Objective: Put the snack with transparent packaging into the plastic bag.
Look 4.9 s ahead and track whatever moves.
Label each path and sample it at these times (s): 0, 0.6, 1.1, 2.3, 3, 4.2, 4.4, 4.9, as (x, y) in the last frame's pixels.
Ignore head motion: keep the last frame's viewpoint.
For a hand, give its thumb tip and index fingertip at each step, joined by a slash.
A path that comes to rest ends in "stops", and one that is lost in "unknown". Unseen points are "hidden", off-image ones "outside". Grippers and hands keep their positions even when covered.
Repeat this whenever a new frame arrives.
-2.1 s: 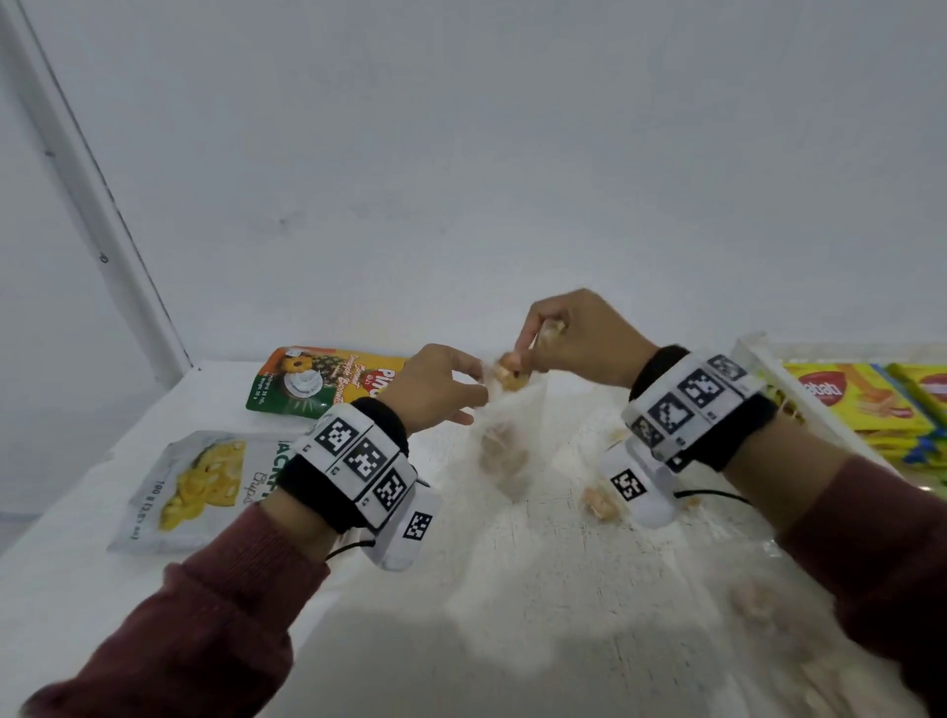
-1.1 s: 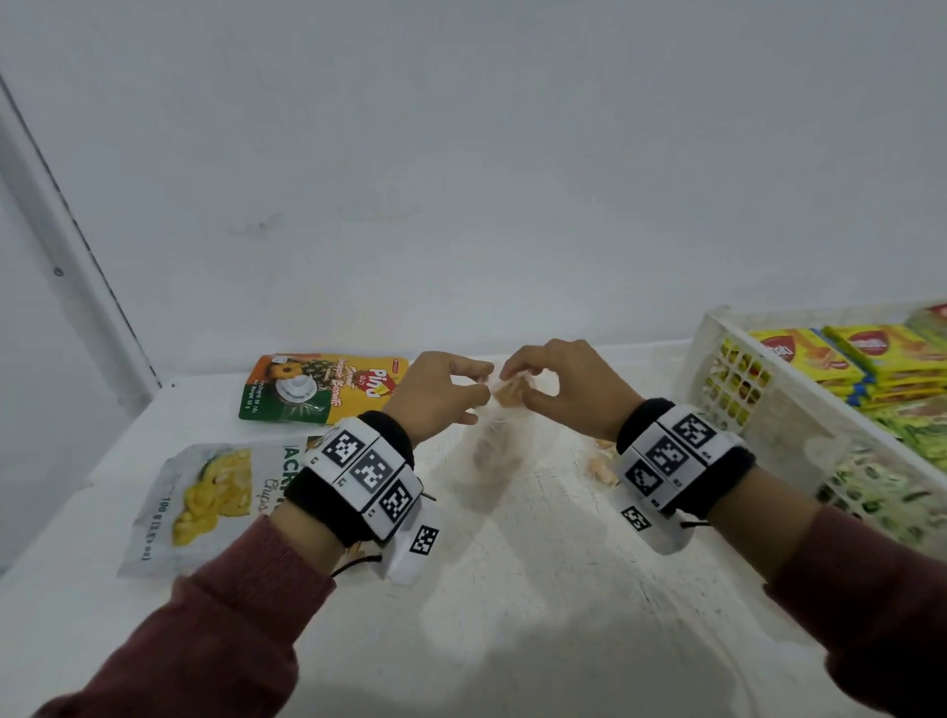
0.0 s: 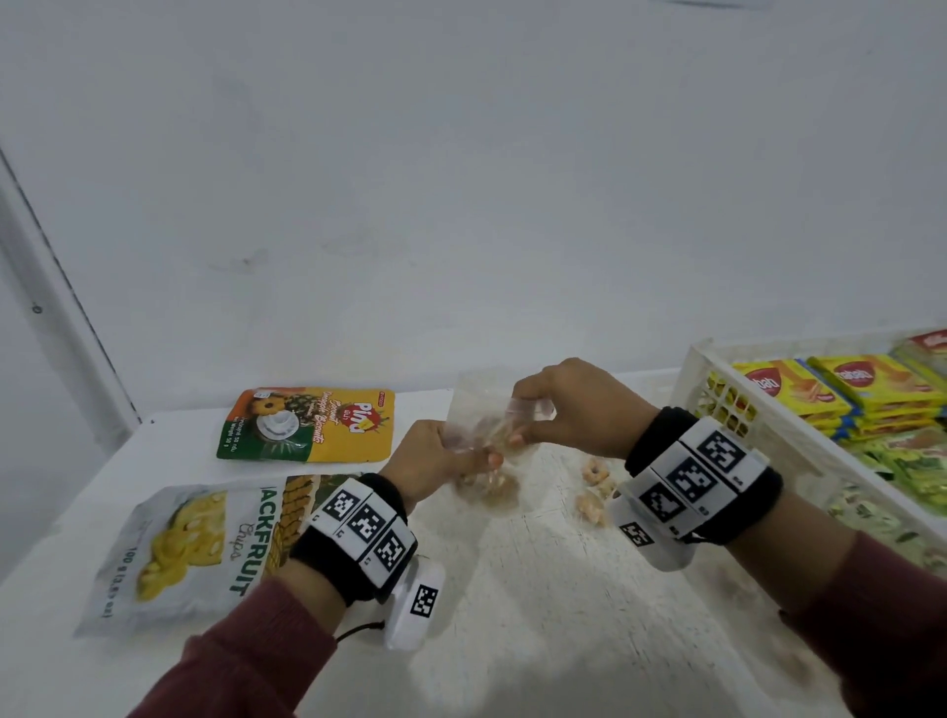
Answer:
clear plastic zip bag: (488, 444) (482, 427) (488, 427) (480, 441) (486, 482) (456, 502) (463, 484) (506, 523)
left hand: (500, 459)/(493, 460) (488, 422)/(490, 423) (510, 440)/(485, 421) (495, 487)/(485, 466) (472, 401)/(469, 405) (447, 410)/(446, 417) (454, 414)/(453, 417) (497, 445)/(500, 458)
right hand: (510, 425)/(511, 415) (497, 392)/(484, 389) (483, 381)/(500, 374) (478, 389)/(484, 393) (478, 408)/(483, 411) (481, 434)/(493, 430) (493, 433)/(516, 448) (538, 470)/(555, 474)

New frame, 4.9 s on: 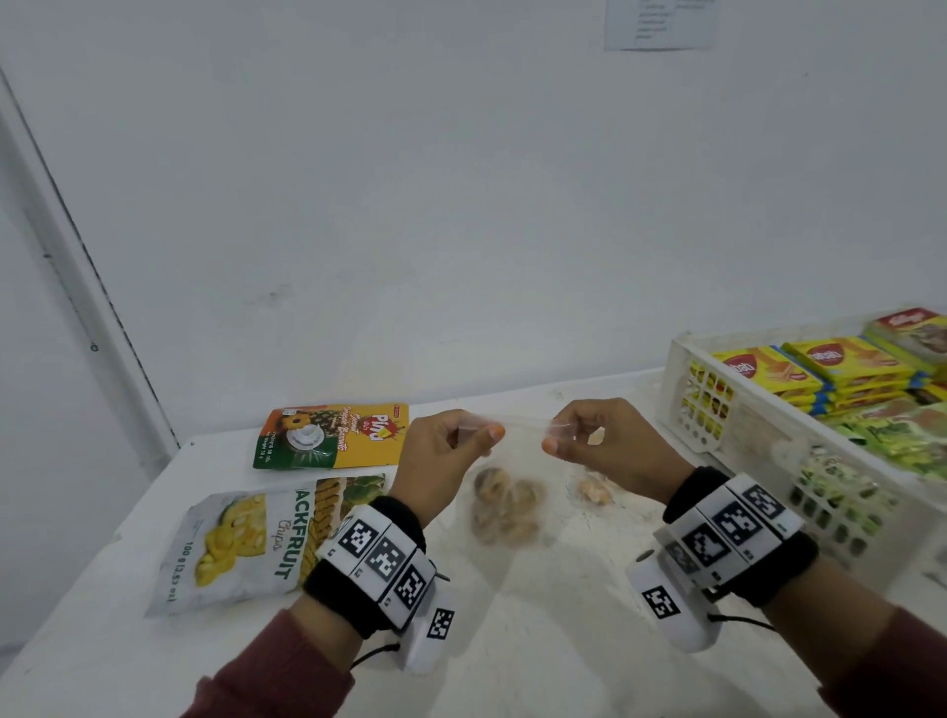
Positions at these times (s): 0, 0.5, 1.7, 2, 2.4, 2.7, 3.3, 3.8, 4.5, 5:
clear plastic zip bag: (511, 489) (637, 523) (718, 592) (720, 589) (684, 586) stops
clear plastic zip bag: hidden hidden (419, 546) (419, 546) (419, 546) (419, 546) (418, 549) (446, 440) (483, 457) (519, 458)
left hand: (499, 425)/(501, 434) (619, 450)/(618, 454) (744, 614)/(689, 538) (756, 617)/(694, 541) (609, 508)/(571, 478) (401, 534)/(387, 507) (363, 569)/(383, 522) (359, 451)/(358, 432) (491, 436)/(492, 441) (523, 404)/(521, 414)
right hand: (535, 443)/(549, 444) (661, 449)/(680, 451) (752, 559)/(732, 521) (742, 567)/(722, 512) (660, 509)/(632, 449) (482, 526)/(430, 505) (442, 545)/(434, 544) (477, 390)/(479, 396) (499, 412)/(511, 389) (536, 410)/(536, 403)

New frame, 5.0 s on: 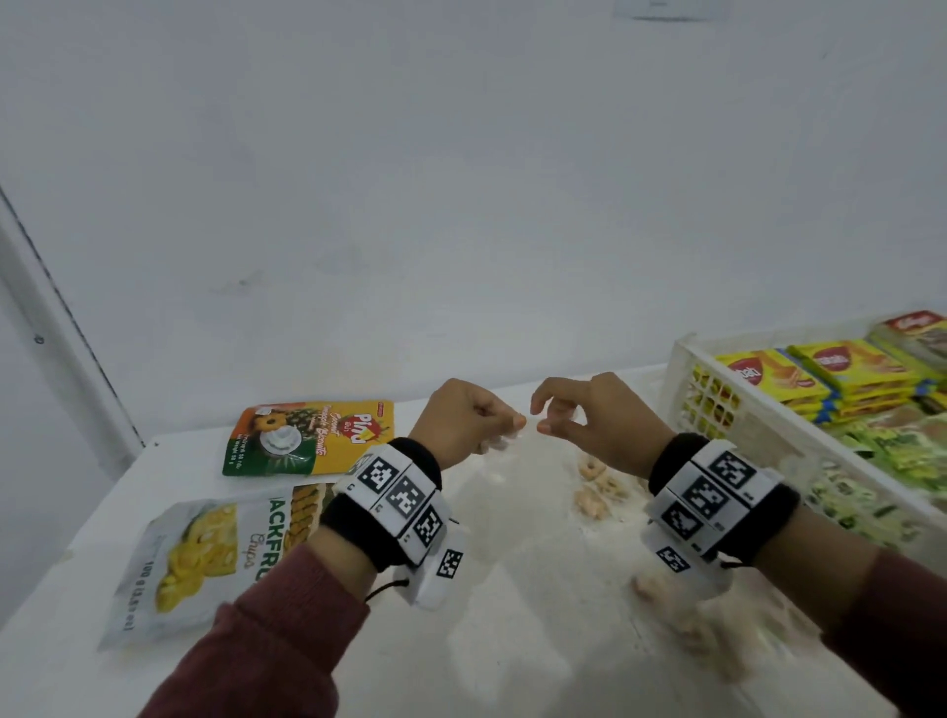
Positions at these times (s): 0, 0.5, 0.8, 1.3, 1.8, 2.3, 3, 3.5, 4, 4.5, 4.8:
clear plastic zip bag: (515, 477) (538, 457) (540, 435) (541, 452) (533, 429) (531, 422) (530, 418) (526, 410) (522, 411) (536, 427) (545, 437)
round snack in clear wrapper: (590, 469) (590, 469) (590, 469) (590, 469) (588, 478) (586, 351) (545, 393) (515, 434) (514, 434) (531, 452) hidden
round snack in clear wrapper: (598, 444) (598, 444) (598, 444) (598, 444) (598, 444) (598, 444) (598, 444) (598, 444) (580, 397) (553, 378) hidden
left hand: (521, 416)/(518, 429) (533, 389)/(539, 399) (534, 365)/(540, 370) (525, 401)/(538, 397) (500, 378)/(502, 379) (509, 381)/(505, 373) (515, 370)/(523, 361) (502, 364)/(515, 366) (505, 376)/(513, 365) (524, 384)/(530, 366) (521, 395)/(532, 379)
right hand: (534, 423)/(534, 415) (545, 406)/(548, 397) (545, 404)/(565, 424) (552, 411)/(540, 395) (574, 477)/(583, 454) (563, 365)/(575, 358) (541, 381)/(526, 363) (581, 415)/(565, 395) (567, 396)/(568, 379) (542, 386)/(536, 365) (599, 437)/(586, 425)

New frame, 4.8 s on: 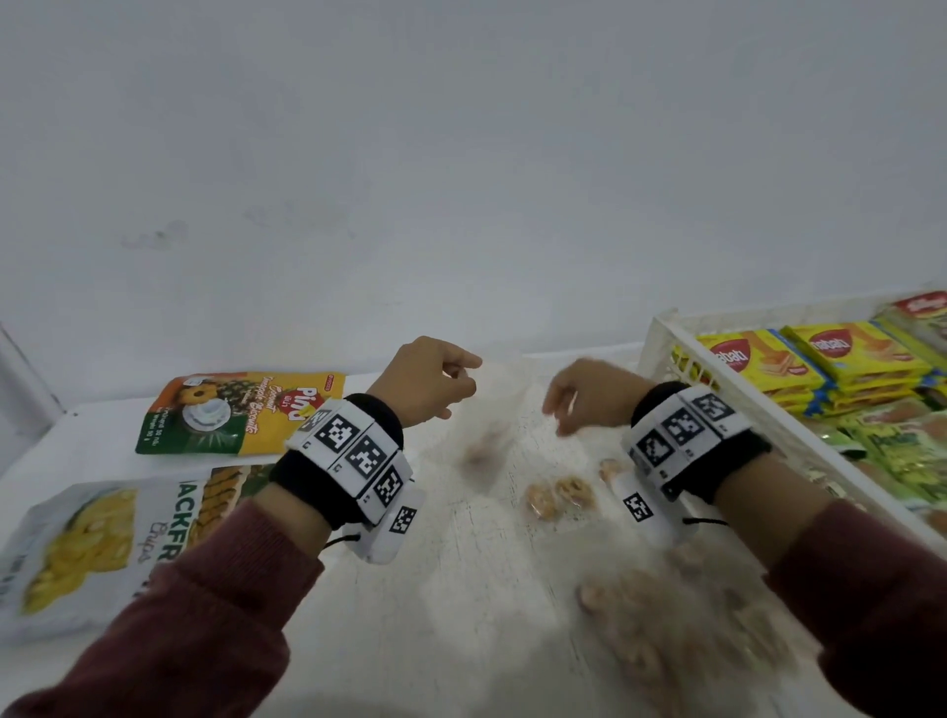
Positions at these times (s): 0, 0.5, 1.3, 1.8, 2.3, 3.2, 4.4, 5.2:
clear plastic zip bag: (491, 426) (492, 434) (494, 442) (491, 441) (499, 440) (487, 435) (471, 397) (484, 371)
round snack in clear wrapper: (574, 494) (553, 425) hidden hidden hidden hidden hidden hidden
round snack in clear wrapper: (542, 502) (542, 502) (542, 502) (542, 441) hidden hidden hidden hidden
round snack in clear wrapper: (611, 472) (611, 472) hidden hidden (618, 481) (507, 370) hidden hidden
left hand: (465, 377)/(482, 359) (471, 389)/(486, 366) (470, 390)/(486, 373) (469, 389)/(486, 375) (469, 382)/(486, 386) (465, 377)/(474, 366) (484, 434)/(458, 363) (490, 417)/(483, 398)
right hand: (556, 427)/(544, 412) (555, 434)/(555, 416) (547, 446)/(537, 434) (555, 472)/(555, 444) (627, 478)/(624, 460) (504, 376)/(507, 359) (471, 368)/(482, 363) (480, 346)/(495, 309)

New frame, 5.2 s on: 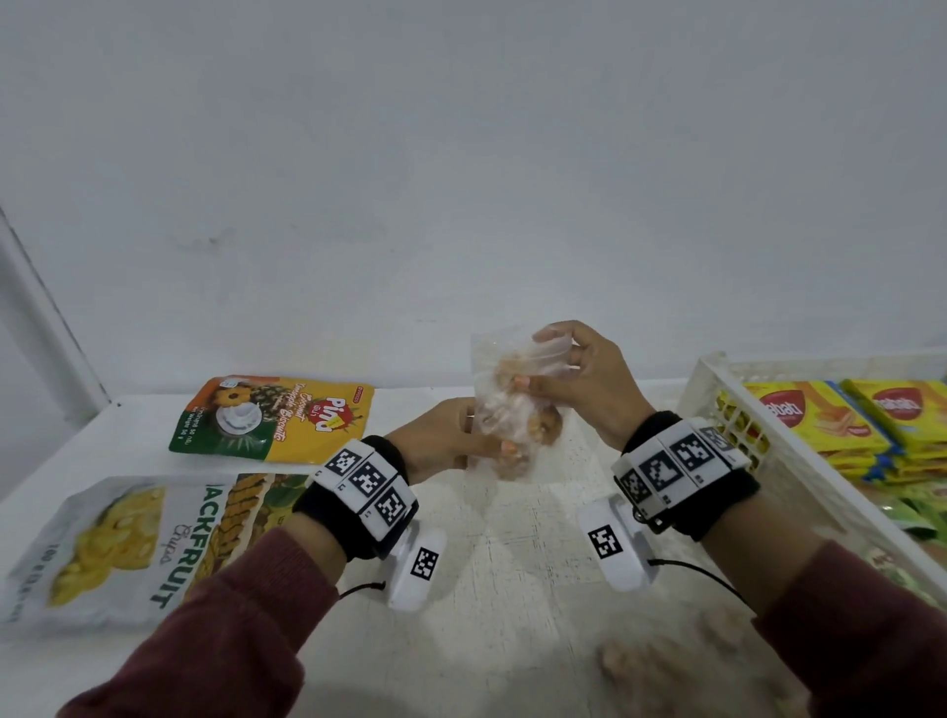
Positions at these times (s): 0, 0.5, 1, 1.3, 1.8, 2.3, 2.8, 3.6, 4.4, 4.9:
clear plastic zip bag: (651, 671) (651, 671) (651, 671) (651, 671) (651, 671) (651, 671) (651, 671) (651, 671) (651, 671) (663, 714)
clear plastic zip bag: (518, 404) (513, 399) (521, 404) (505, 425) (515, 461) (521, 498) (501, 544) outside outside outside
clear plastic zip bag: (743, 651) (743, 651) (743, 651) (743, 651) (743, 651) (743, 651) (743, 651) hidden hidden outside
left hand: (520, 453)/(514, 432) (510, 429)/(510, 433) (519, 415)/(512, 391) (490, 368)/(506, 377) (497, 371)/(502, 380) (497, 389)/(495, 403) (473, 409)/(472, 420) (430, 479)/(426, 495) (474, 632)/(473, 662) outside/(530, 659)
right hand: (515, 379)/(535, 342) (508, 389)/(526, 349) (511, 390)/(527, 349) (513, 382)/(531, 339) (510, 385)/(516, 387) (507, 395)/(511, 402) (493, 416)/(497, 418) (454, 498)/(470, 490) (554, 622)/(576, 667) outside/(655, 628)

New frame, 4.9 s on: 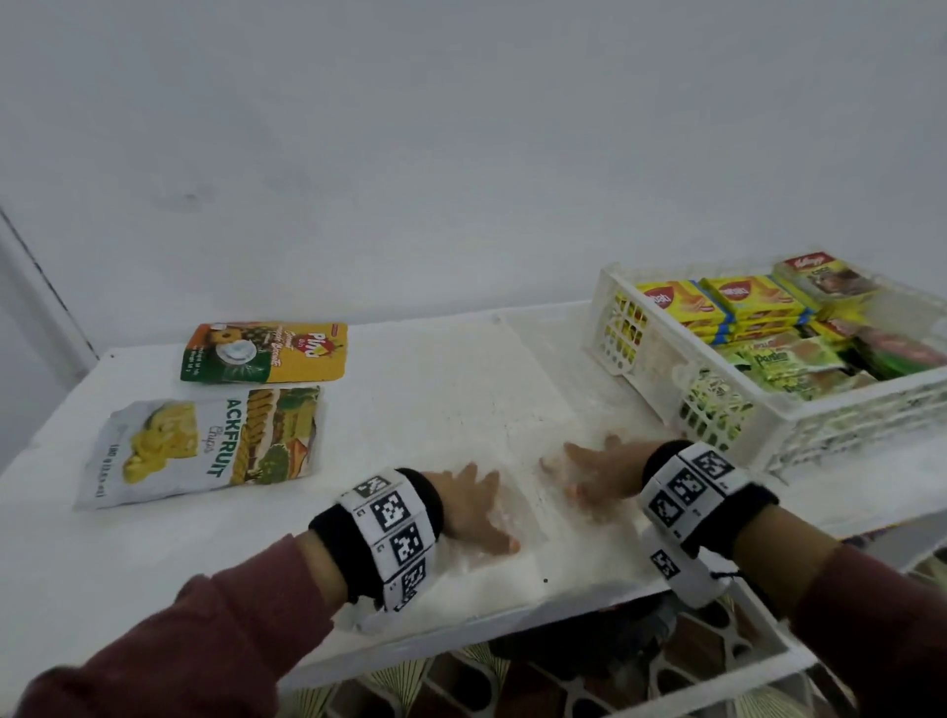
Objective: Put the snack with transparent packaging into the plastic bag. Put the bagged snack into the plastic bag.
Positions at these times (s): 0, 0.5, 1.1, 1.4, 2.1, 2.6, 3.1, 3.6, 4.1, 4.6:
clear plastic zip bag: (580, 481) (543, 401) (520, 385) (520, 385) (520, 385) hidden hidden hidden hidden hidden
clear plastic zip bag: (506, 515) (503, 413) (485, 403) (485, 403) (485, 403) (485, 403) (485, 403) (485, 403) (485, 403) (478, 407)
clear plastic zip bag: (621, 477) (568, 387) (536, 383) (536, 383) (536, 383) hidden hidden hidden hidden hidden
jackfruit chips pouch: (204, 444) (204, 444) (204, 444) (229, 441) (273, 401) (341, 335) (350, 365) (368, 331) (387, 339) (382, 337)
left hand: (517, 538)/(495, 466) (502, 433)/(478, 386) (460, 368)/(431, 347) (228, 413)/(185, 393) (185, 430)/(181, 399) (261, 271)/(253, 236) (293, 326)/(322, 327) (325, 334)/(353, 312) (329, 309)/(359, 307) (340, 325)/(361, 309)
right hand: (568, 480)/(575, 440) (529, 409)/(530, 378) (472, 363)/(487, 340) (315, 405)/(341, 407) (311, 371)/(309, 366) (353, 320)/(323, 302) (338, 399)/(326, 389) (385, 332)/(382, 334) (468, 377)/(456, 365) (469, 376)/(463, 380)

